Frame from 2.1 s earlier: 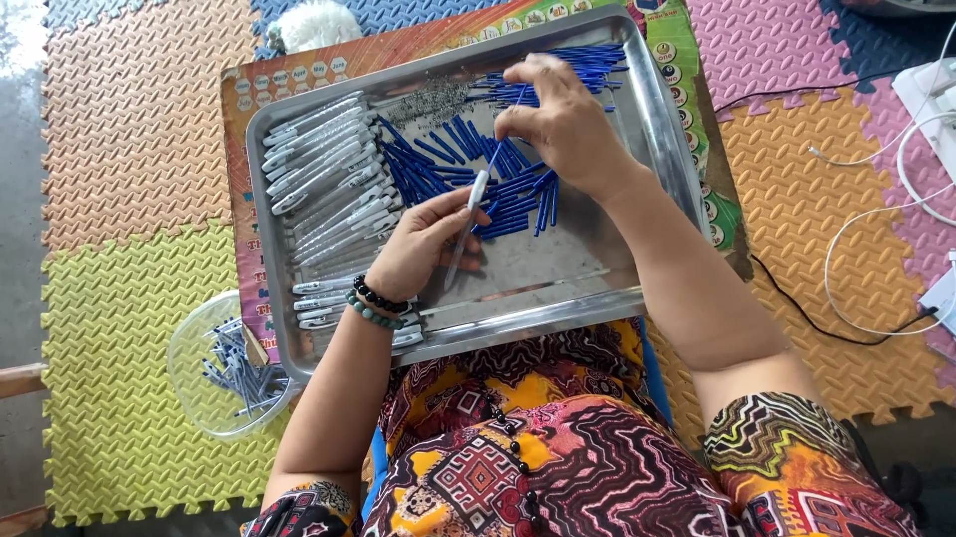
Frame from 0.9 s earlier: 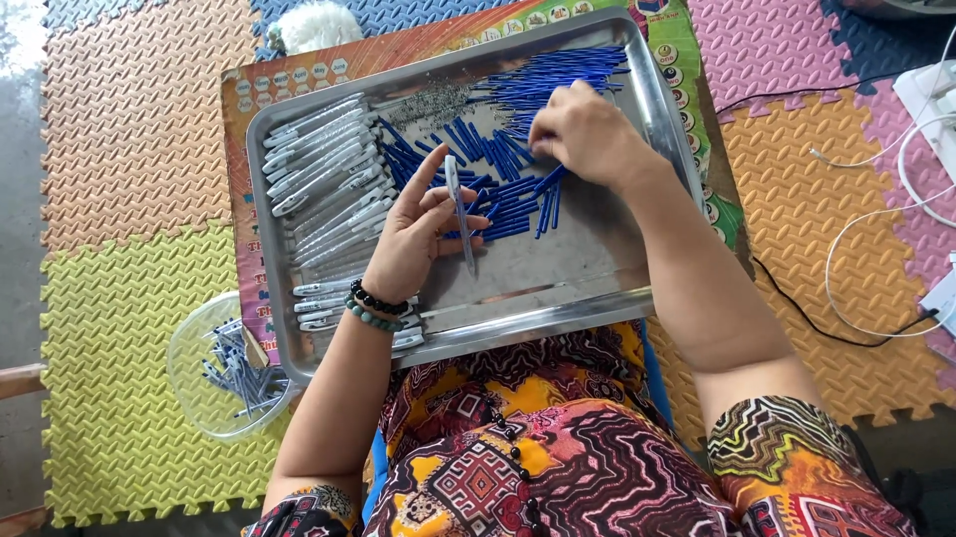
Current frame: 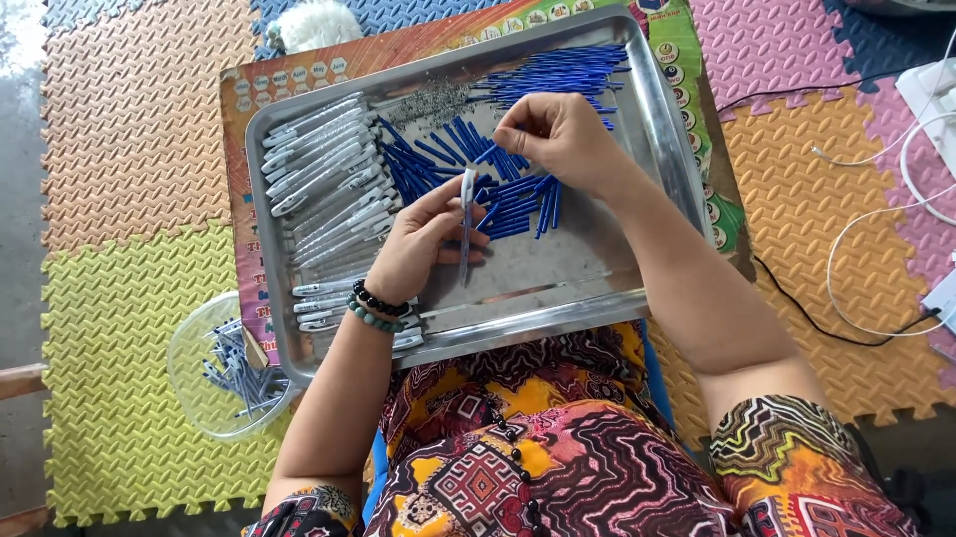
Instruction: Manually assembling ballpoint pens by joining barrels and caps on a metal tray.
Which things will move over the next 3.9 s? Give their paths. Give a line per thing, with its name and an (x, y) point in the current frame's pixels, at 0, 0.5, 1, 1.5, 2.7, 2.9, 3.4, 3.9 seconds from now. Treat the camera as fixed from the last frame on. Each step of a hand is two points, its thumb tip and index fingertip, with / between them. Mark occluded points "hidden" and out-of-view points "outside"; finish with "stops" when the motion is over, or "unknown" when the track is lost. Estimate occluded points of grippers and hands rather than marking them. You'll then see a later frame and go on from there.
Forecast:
clear pen barrel with white clip: (466, 227) (476, 234) (474, 229) (475, 229) (470, 230) (462, 222) (162, 281) hidden
left hand: (461, 212)/(474, 176) (478, 223)/(486, 186) (474, 218)/(479, 181) (473, 218)/(480, 181) (468, 215)/(478, 185) (458, 211)/(471, 180) (168, 288)/(165, 273) (206, 209)/(198, 189)
right hand: (491, 140)/(497, 140) (479, 142)/(485, 150) (479, 134)/(488, 128) (483, 135)/(483, 138) (471, 164)/(473, 170) (483, 141)/(476, 137) (508, 114)/(508, 111) (508, 119)/(518, 118)

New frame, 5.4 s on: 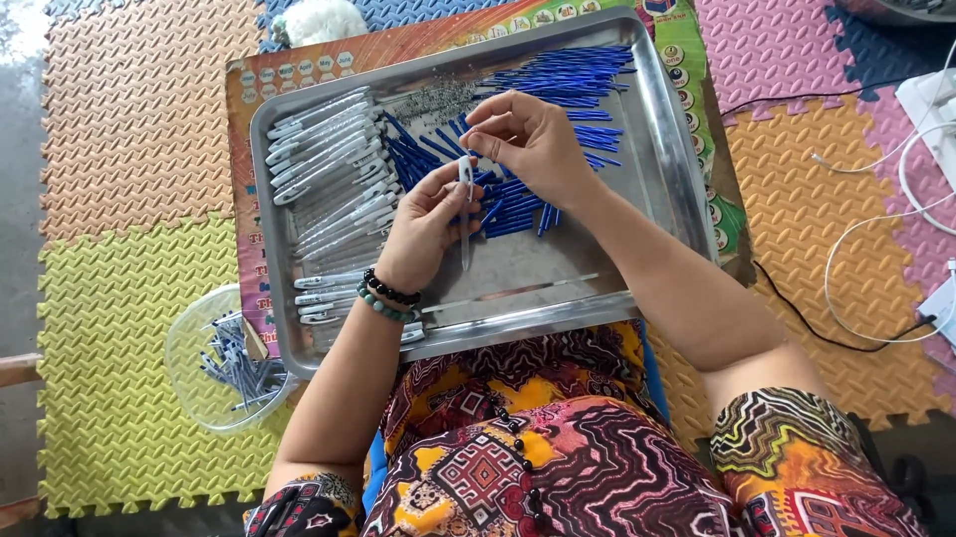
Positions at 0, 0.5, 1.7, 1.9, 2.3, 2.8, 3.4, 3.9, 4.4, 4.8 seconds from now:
clear pen barrel with white clip: (465, 213) (465, 218) (463, 217) (463, 219) (470, 225) (476, 232) (478, 227) stops
left hand: (463, 187)/(473, 164) (466, 188)/(470, 164) (462, 185)/(473, 166) (463, 191)/(472, 161) (470, 193)/(482, 163) (478, 204)/(489, 170) (468, 197)/(468, 149) stops
right hand: (467, 142)/(466, 122) (464, 148)/(465, 135) (548, 140)/(553, 139) (534, 107)/(527, 98) (503, 130)/(496, 128) (490, 152)/(485, 149) (530, 173)/(529, 163) (538, 189)/(534, 184) (544, 171)/(541, 169) (533, 175)/(533, 172)

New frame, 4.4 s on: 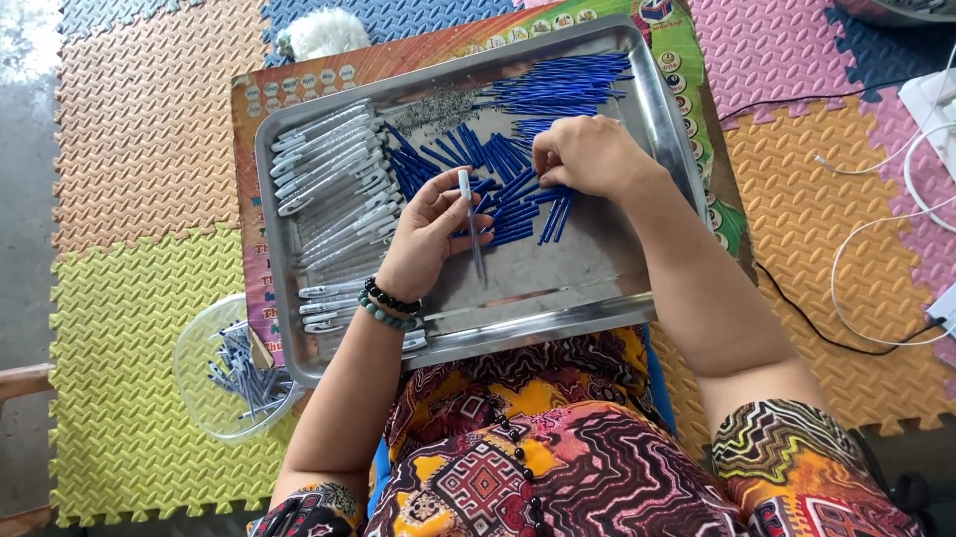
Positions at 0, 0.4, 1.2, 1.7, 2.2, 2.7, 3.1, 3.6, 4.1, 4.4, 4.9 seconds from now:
clear pen barrel with white clip: (474, 228) (472, 231) (480, 236) (482, 240) (484, 241) (482, 240) (480, 241) (481, 243) (481, 245) stops
short blue pen plunger: hidden (514, 186) (494, 154) (497, 166) (489, 167) (486, 169) hidden hidden hidden hidden hidden
left hand: (462, 201)/(467, 169) (468, 202)/(477, 179) (480, 213)/(495, 186) (484, 219)/(498, 191) (483, 216)/(500, 189) (481, 214)/(492, 187) (478, 213)/(490, 188) (478, 214)/(491, 190) (477, 218)/(494, 195) (480, 218)/(497, 197) (486, 220)/(501, 198)
right hand: (544, 178)/(541, 175) (533, 182)/(533, 179) (505, 137)/(504, 128) (499, 148)/(499, 135) (488, 153)/(488, 143) (484, 160)/(482, 163) (479, 174)/(481, 178) (475, 183)/(482, 184) (475, 186)/(476, 189) (481, 184)/(485, 187) (480, 185)/(491, 186)

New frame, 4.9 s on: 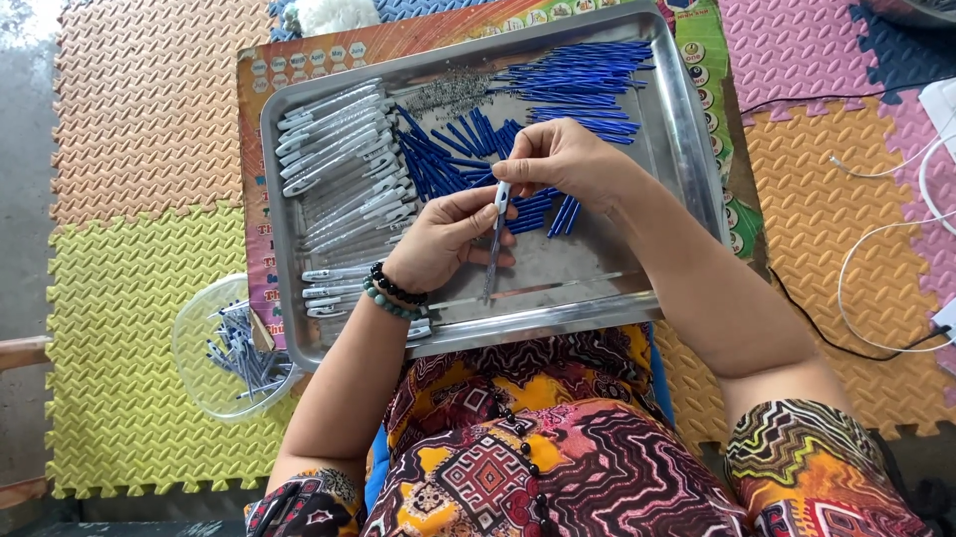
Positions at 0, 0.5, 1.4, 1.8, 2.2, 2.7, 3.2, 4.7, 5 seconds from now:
clear pen barrel with white clip: (496, 240) (494, 242) (482, 233) (201, 225) hidden hidden hidden hidden hidden
clear pen barrel with white clip: hidden hidden hidden hidden hidden hidden (382, 164) (476, 211) (478, 217)
left hand: (498, 209)/(513, 187) (494, 212)/(513, 190) (481, 201)/(499, 176) (210, 207)/(196, 173) (197, 285)/(174, 262) (364, 216)/(365, 202) (384, 171)/(388, 152) (473, 196)/(467, 159) (479, 203)/(475, 160)
right hand: (493, 173)/(504, 175) (494, 176)/(502, 178) (494, 143)/(498, 153) (515, 101)/(517, 103) (487, 157)/(503, 151) (512, 135)/(519, 139) (525, 115)/(525, 104) (581, 153)/(587, 161) (586, 131)/(590, 132)

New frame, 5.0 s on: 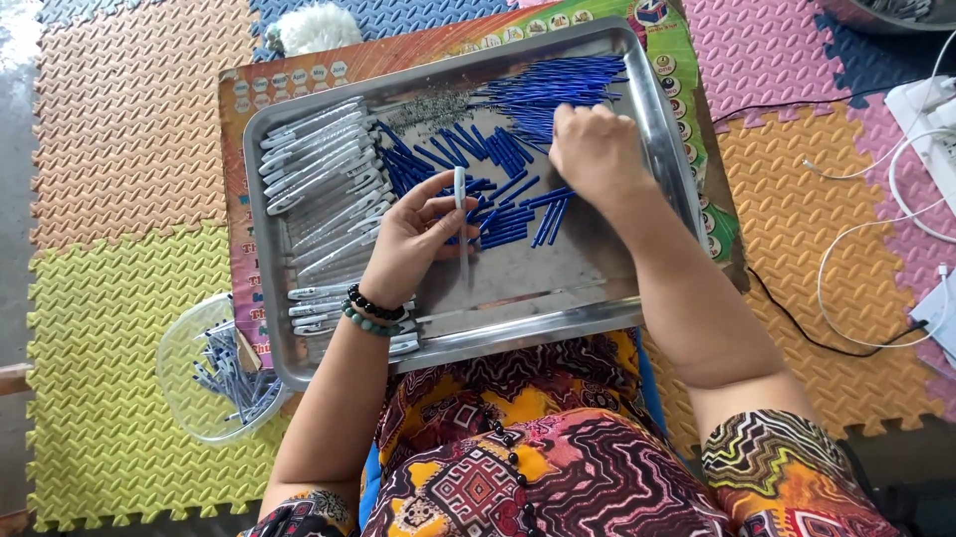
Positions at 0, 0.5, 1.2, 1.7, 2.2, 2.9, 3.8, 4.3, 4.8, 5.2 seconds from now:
clear pen barrel with white clip: (462, 228) (467, 236) (470, 242) (468, 240) (471, 231) (477, 239) (480, 244) (476, 242) (468, 236) (469, 237)
left hand: (462, 214)/(457, 172) (471, 221)/(473, 174) (474, 228)/(481, 181) (470, 229)/(468, 179) (466, 222)/(451, 154) (476, 233)/(480, 189) (479, 236)/(489, 195) (477, 232)/(483, 194) (470, 225)/(480, 193) (471, 225)/(482, 195)
right hand: (565, 141)/(569, 142) (519, 126)/(516, 121) (512, 132)/(512, 131) (477, 178)/(459, 187) (524, 188)/(527, 184) (497, 137)/(495, 130) (486, 154)/(483, 144) (482, 157)/(477, 163) (479, 173)/(476, 179) (478, 175)/(478, 181)

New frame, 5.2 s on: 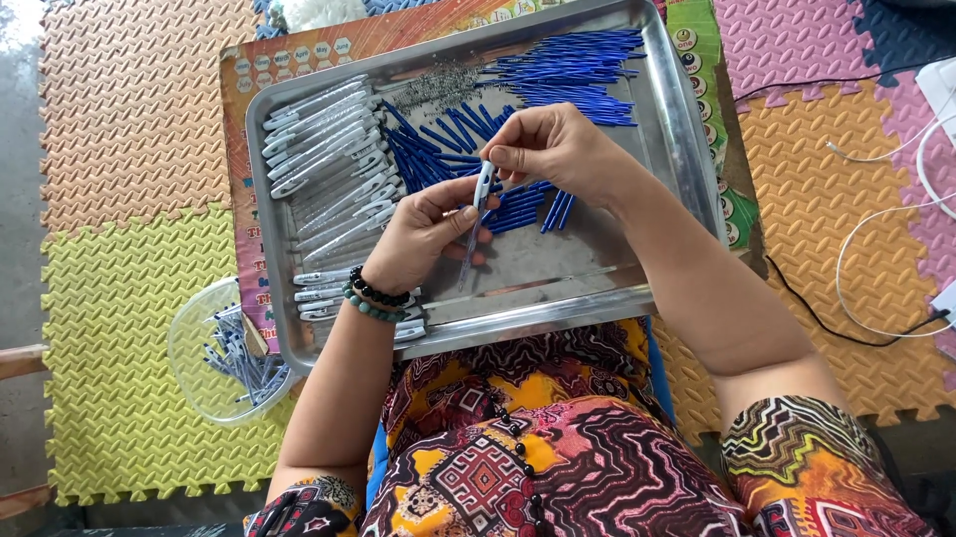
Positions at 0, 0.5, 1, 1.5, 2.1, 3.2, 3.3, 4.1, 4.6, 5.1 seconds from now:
clear pen barrel with white clip: (475, 222) (412, 200) (137, 270) hidden hidden hidden hidden hidden hidden hidden
thin blue ink refill: hidden hidden hidden hidden hidden hidden hidden (540, 93) (530, 111) (496, 159)
left hand: (478, 210)/(489, 178) (413, 202)/(409, 153) (143, 283)/(130, 257) (214, 216)/(197, 191) (355, 205)/(355, 193) (479, 206)/(483, 168) (477, 207)/(484, 170) (470, 200)/(479, 160) (485, 214)/(495, 174) (484, 215)/(490, 170)
right hand: (485, 157)/(485, 163) (523, 96)/(522, 90) (527, 89)/(531, 88) (502, 90)/(513, 88) (509, 78)/(505, 67) (483, 142)/(485, 145) (496, 131)/(496, 126) (556, 67)/(551, 75) (537, 85)/(524, 86) (488, 135)/(496, 143)

